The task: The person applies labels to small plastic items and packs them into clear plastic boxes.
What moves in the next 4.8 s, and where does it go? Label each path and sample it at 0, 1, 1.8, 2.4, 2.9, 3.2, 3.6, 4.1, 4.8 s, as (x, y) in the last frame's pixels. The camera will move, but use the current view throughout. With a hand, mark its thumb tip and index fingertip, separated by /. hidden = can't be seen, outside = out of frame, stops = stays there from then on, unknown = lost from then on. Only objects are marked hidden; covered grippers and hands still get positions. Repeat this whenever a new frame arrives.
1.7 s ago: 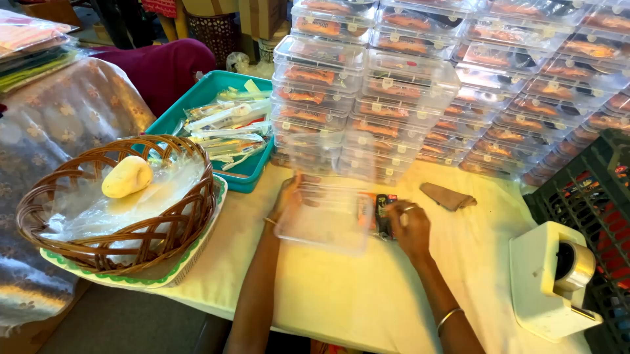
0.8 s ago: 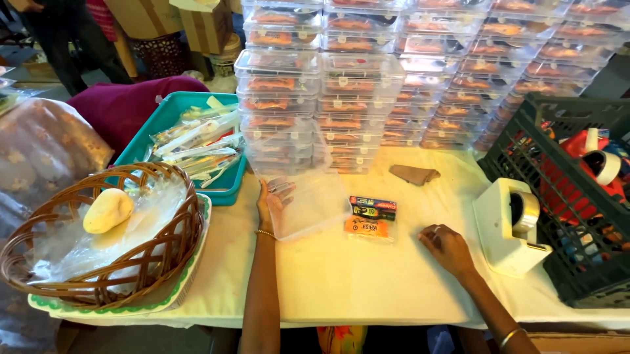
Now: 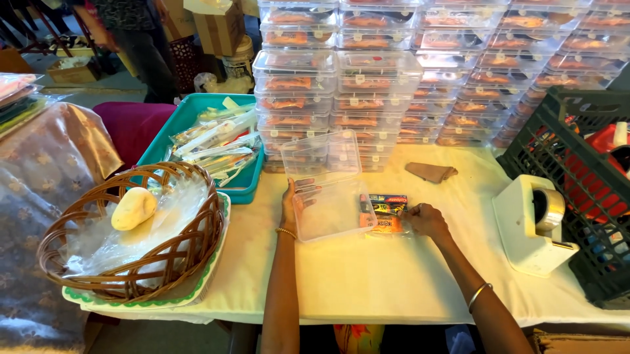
clear plastic box with hinged lid: (333, 205) (334, 207) (363, 209) (361, 211) (354, 212) (355, 212) (359, 214) (360, 220) (358, 222)
clear packet of toiletries: (384, 213) (378, 203) (370, 194) (358, 209) (352, 215) (352, 213) (355, 218) (357, 220) (357, 225)
left hand: (289, 179)/(312, 181) (295, 178)/(317, 182) (325, 186)/(325, 194) (327, 185)/(326, 195) (316, 181)/(324, 187) (326, 184)/(320, 181) (323, 184)/(304, 169) (343, 242)/(347, 218) (341, 229)/(345, 210)
right hand: (397, 213)/(412, 219) (401, 195)/(404, 193) (397, 185)/(398, 184) (383, 199)/(387, 191) (374, 208)/(376, 200) (373, 207)/(375, 196) (381, 202)/(383, 187) (378, 222)/(358, 204) (380, 236)/(360, 208)

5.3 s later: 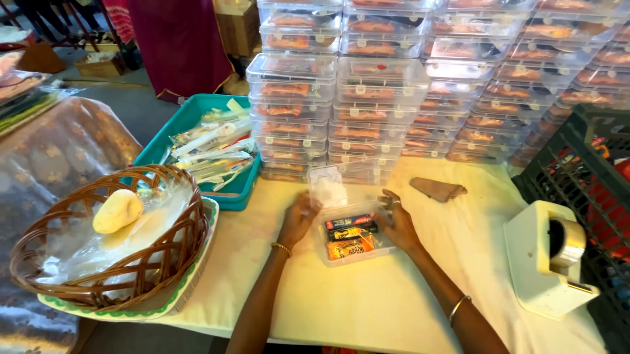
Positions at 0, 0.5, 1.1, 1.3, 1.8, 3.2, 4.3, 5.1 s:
clear plastic box with hinged lid: (354, 234) (359, 220) (363, 216) (362, 216) (362, 216) (265, 43) (284, 40) (283, 40)
clear packet of toiletries: (351, 237) (356, 226) (360, 216) (360, 216) (360, 216) (270, 49) hidden hidden
left hand: (315, 202)/(299, 189) (317, 201)/(324, 190) (308, 188)/(326, 186) (322, 192)/(328, 187) (339, 209)/(331, 194) (259, 30)/(210, 40) (301, 69)/(317, 28) (310, 56)/(323, 39)
right hand: (371, 212)/(385, 188) (395, 213)/(387, 194) (396, 197)/(392, 206) (376, 225)/(386, 219) (378, 233)/(387, 218) (405, 187)/(392, 195) (400, 192)/(393, 198) (398, 192)/(391, 198)

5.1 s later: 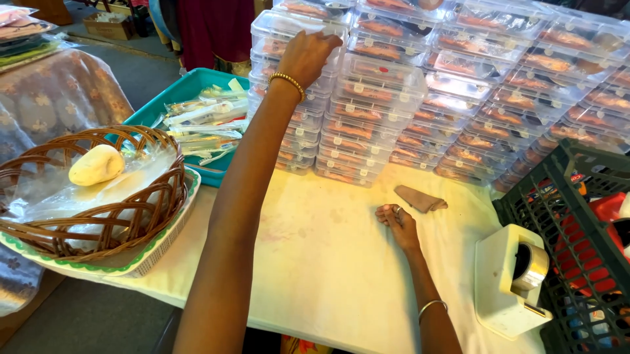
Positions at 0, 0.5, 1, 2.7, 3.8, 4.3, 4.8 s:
clear plastic box with hinged lid: (297, 37) (318, 27) stops
left hand: (322, 58)/(337, 43) (354, 84)/(370, 54) (371, 104)/(400, 82) (381, 228)/(380, 217) (387, 224)/(386, 212) stops

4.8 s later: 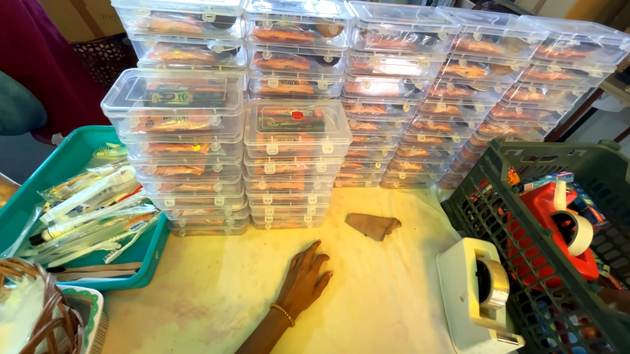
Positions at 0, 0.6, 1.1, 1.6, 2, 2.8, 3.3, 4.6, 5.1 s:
folded brown sheet: (373, 225) (373, 225) (373, 225) (373, 225) (373, 225) (373, 225) (365, 225) (291, 274) (270, 278)
small blue and red toothpaste box: hidden hidden hidden hidden (374, 255) (318, 266) (284, 274) (252, 327) hidden
orange sachet: hidden hidden hidden hidden hidden (324, 284) (321, 322) stops
left hand: (329, 274)/(326, 260) (325, 271)/(322, 256) (326, 271)/(323, 255) (341, 263)/(338, 248) (324, 247)/(333, 230) (314, 263)/(311, 241) (282, 271)/(280, 257) (286, 304)/(271, 273) (252, 268)/(255, 267)
right hand: (596, 353)/(599, 332) (547, 297)/(552, 287) (593, 318)/(587, 305) unknown

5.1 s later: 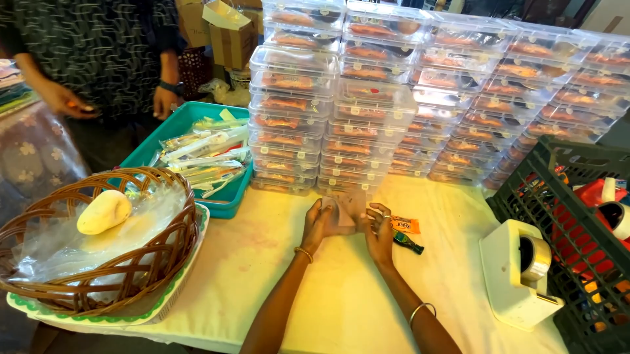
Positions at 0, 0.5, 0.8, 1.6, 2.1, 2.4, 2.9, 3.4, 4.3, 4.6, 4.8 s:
folded brown sheet: (344, 215) (339, 229) (338, 226) (343, 226) (359, 223) (361, 224) (334, 232) (334, 229) (336, 231) (361, 213) (363, 224)
small blue and red toothpaste box: hidden hidden hidden (329, 222) (329, 222) (328, 221) (329, 216) (314, 217) (317, 214) (344, 224) (346, 222)
left hand: (330, 206)/(332, 207) (331, 210)/(326, 206) (348, 224)/(340, 221) (341, 213)/(330, 193) (346, 224)/(335, 200) (323, 212)/(316, 196) (338, 219)/(334, 215) (305, 200)/(310, 210) (316, 201)/(317, 199) (337, 214)/(333, 226) (347, 221)/(342, 217)
right hand: (365, 215)/(371, 207) (352, 223)/(350, 224) (353, 221)/(349, 222) (355, 219)/(353, 213) (379, 210)/(368, 206) (368, 214)/(364, 209) (335, 235)/(345, 216) (336, 230)/(333, 211) (333, 226)/(337, 214) (362, 215)/(363, 205) (371, 211)/(367, 208)

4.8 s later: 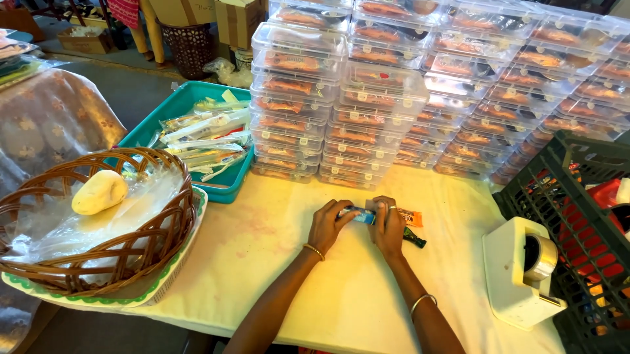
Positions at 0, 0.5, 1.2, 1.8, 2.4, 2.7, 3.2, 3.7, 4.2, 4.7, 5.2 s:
folded brown sheet: (374, 216) (375, 230) (361, 206) (370, 218) (389, 215) (396, 213) (379, 214) (392, 220) (382, 211) (364, 225) (362, 215)
small blue and red toothpaste box: (358, 214) (359, 215) (368, 198) (378, 203) (377, 222) (378, 222) (381, 213) (372, 217) (372, 210) (354, 209) (337, 202)
left hand: (356, 212)/(351, 208) (356, 220)/(348, 208) (356, 216)/(356, 204) (366, 228)/(366, 235) (374, 234)/(367, 239) (374, 234)/(365, 235) (373, 242)/(367, 220) (362, 221)/(360, 219) (352, 208)/(352, 217) (340, 211)/(348, 197) (335, 196)/(329, 188)
right hand: (382, 203)/(378, 200) (382, 202)/(369, 209) (376, 208)/(372, 192) (383, 205)/(369, 206) (406, 202)/(388, 204) (397, 198)/(390, 202) (390, 201)/(379, 207) (410, 201)/(398, 208) (381, 200)/(379, 199) (348, 225)/(360, 216) (355, 219)/(363, 208)

